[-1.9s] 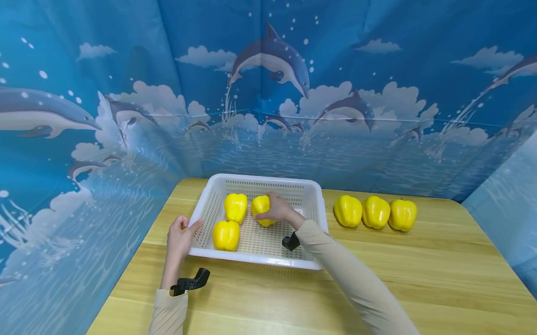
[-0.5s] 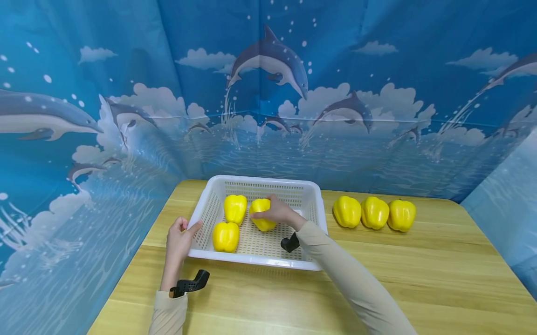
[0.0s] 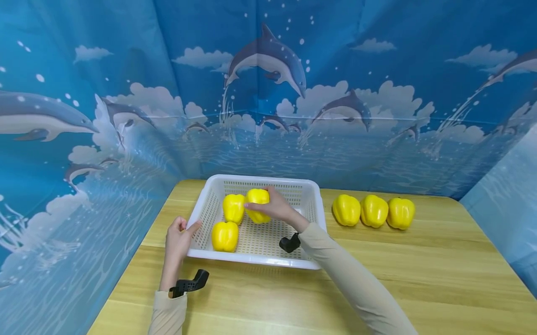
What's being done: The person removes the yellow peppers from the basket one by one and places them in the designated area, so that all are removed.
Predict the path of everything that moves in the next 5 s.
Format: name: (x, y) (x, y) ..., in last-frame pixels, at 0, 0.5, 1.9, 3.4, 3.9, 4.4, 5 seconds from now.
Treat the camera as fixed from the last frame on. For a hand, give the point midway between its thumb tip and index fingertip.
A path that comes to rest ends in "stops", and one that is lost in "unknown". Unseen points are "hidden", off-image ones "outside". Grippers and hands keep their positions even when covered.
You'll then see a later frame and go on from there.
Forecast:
yellow bell pepper: (258, 206) (261, 198) (355, 219) (349, 241) stops
right hand: (262, 198) (269, 190) (366, 210) (361, 231) (361, 231) (371, 225) (330, 206)

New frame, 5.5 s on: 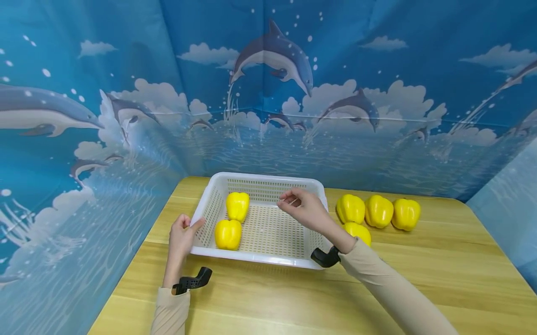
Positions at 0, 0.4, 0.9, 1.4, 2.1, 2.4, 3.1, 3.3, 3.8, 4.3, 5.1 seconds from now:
yellow bell pepper: (228, 234) (228, 234) (228, 234) (228, 235) (227, 235) (228, 236) (230, 236) (231, 236) (233, 235) (235, 233) (243, 210)
right hand: (287, 203) (260, 212) (244, 222) (239, 228) (236, 229) (235, 228) (236, 229) (237, 229) (238, 230) (240, 226) (248, 204)

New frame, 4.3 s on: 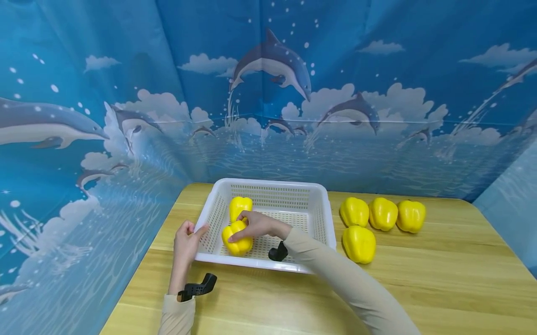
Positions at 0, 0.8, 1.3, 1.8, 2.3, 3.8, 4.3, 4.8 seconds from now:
yellow bell pepper: (237, 238) (245, 215) (264, 205) (300, 201) (347, 206) (391, 245) stops
right hand: (243, 231) (250, 209) (272, 197) (309, 191) (358, 194) (407, 236) (407, 238) unknown

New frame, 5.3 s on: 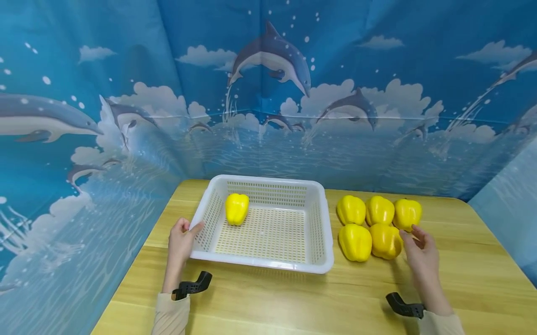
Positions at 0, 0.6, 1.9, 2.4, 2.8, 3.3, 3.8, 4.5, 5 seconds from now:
yellow bell pepper: (237, 208) (237, 208) (237, 208) (235, 210) (235, 209) (237, 213) (239, 215) (244, 210) (251, 199)
right hand: (415, 227) (368, 206) (253, 195) (242, 198) (243, 201) (244, 205) (246, 208) (250, 203) (257, 192)

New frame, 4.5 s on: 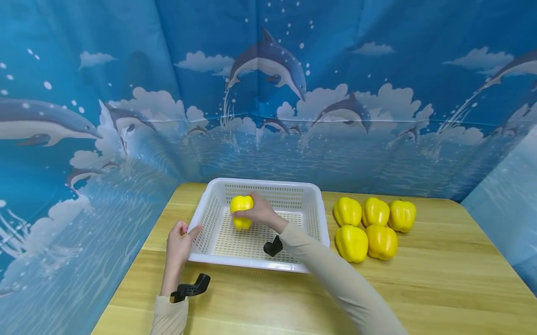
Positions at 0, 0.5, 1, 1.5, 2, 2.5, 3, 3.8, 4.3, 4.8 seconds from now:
yellow bell pepper: (242, 212) (249, 201) (258, 196) (283, 198) (332, 200) (378, 207) (412, 223) (416, 242) stops
right hand: (248, 206) (255, 194) (266, 189) (293, 190) (343, 193) (389, 199) (424, 218) (431, 239) stops

